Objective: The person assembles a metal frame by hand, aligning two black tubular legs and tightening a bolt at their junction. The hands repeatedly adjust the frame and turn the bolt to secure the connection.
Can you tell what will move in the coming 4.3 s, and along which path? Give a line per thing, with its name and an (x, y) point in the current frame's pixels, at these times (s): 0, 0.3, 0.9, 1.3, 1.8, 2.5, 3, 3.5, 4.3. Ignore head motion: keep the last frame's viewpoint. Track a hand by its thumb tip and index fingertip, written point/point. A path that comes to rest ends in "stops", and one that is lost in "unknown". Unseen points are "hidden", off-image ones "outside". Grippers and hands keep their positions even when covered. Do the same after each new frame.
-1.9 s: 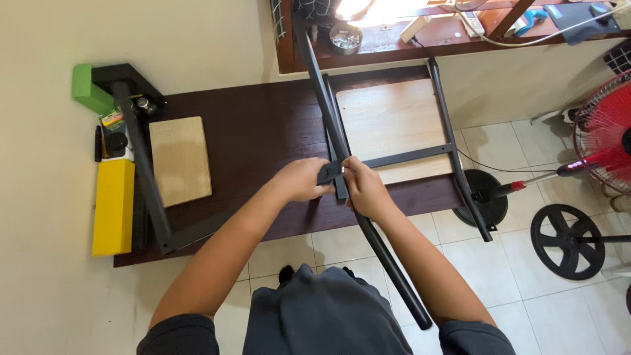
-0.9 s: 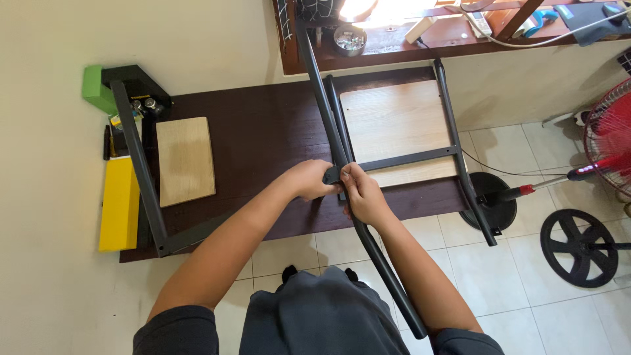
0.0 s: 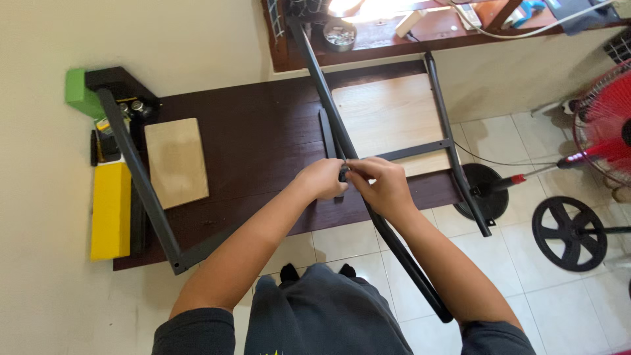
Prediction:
black metal frame with two tubular legs and crossbar: (342, 174) (343, 171) (342, 173) (338, 174) (334, 178) (340, 174) (336, 175) (322, 172) (324, 173)
left hand: (346, 186)/(344, 171) (343, 187)/(338, 160) (343, 189)/(338, 182) (338, 189)/(335, 183) (333, 190)/(333, 184) (333, 191)/(334, 177) (327, 191)/(333, 183) (325, 205)/(321, 194) (310, 171)/(328, 170)
right hand: (351, 175)/(349, 162) (350, 172)/(349, 167) (346, 176)/(350, 175) (343, 185)/(339, 172) (343, 177)/(339, 175) (349, 171)/(349, 166) (352, 168)/(347, 173) (339, 161)/(336, 168) (346, 161)/(341, 169)

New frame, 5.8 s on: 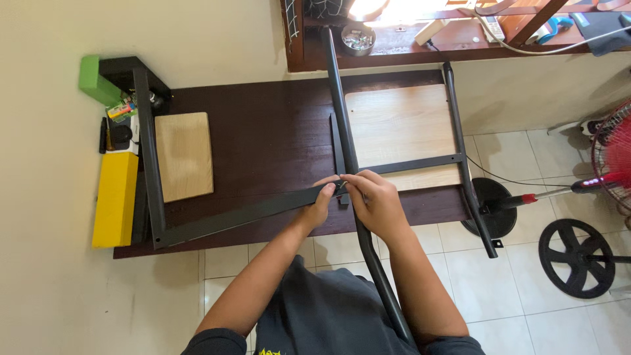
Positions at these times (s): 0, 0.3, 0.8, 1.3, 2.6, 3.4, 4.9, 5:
black metal frame with two tubular legs and crossbar: (333, 188) (331, 188) (327, 187) (338, 188) (342, 175) (333, 183) (337, 191) (336, 193)
small silver hex key: (343, 184) (339, 185) (338, 184) (364, 179) (375, 167) (363, 169) (358, 174) (358, 173)
left hand: (330, 184)/(340, 179) (324, 185)/(341, 182) (324, 184)/(341, 185) (333, 186)/(347, 191) (343, 189)/(346, 180) (319, 181)/(341, 180) (338, 213)/(343, 207) (338, 213)/(343, 209)
right hand: (348, 185)/(342, 175) (344, 186)/(340, 177) (343, 183)/(339, 176) (351, 184)/(361, 184) (365, 167)/(365, 173) (353, 172)/(354, 179) (350, 178)/(351, 187) (349, 179)/(351, 187)

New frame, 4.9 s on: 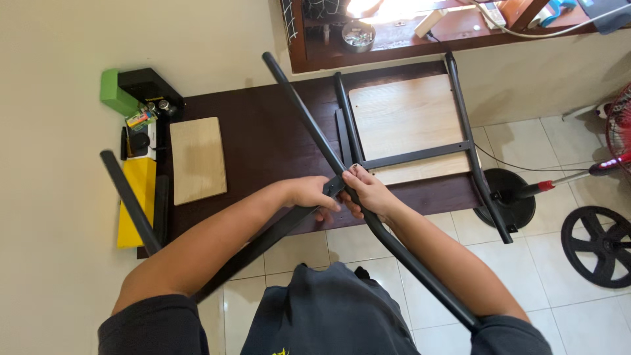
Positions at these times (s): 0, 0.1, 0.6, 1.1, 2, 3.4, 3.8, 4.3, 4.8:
small silver hex key: (353, 167) (353, 166) hidden hidden (339, 178) hidden hidden (334, 180) (333, 167)
left hand: (335, 207)/(341, 201) (336, 207)/(341, 203) (342, 204)/(336, 196) (330, 201)/(326, 197) stops
right hand: (345, 172)/(347, 180) (344, 172)/(347, 180) (346, 171)/(349, 180) (345, 169)/(346, 179) (345, 182)/(344, 181) (343, 182)/(327, 177) (345, 177)/(326, 167) (338, 183)/(339, 178) (335, 173)/(338, 169)

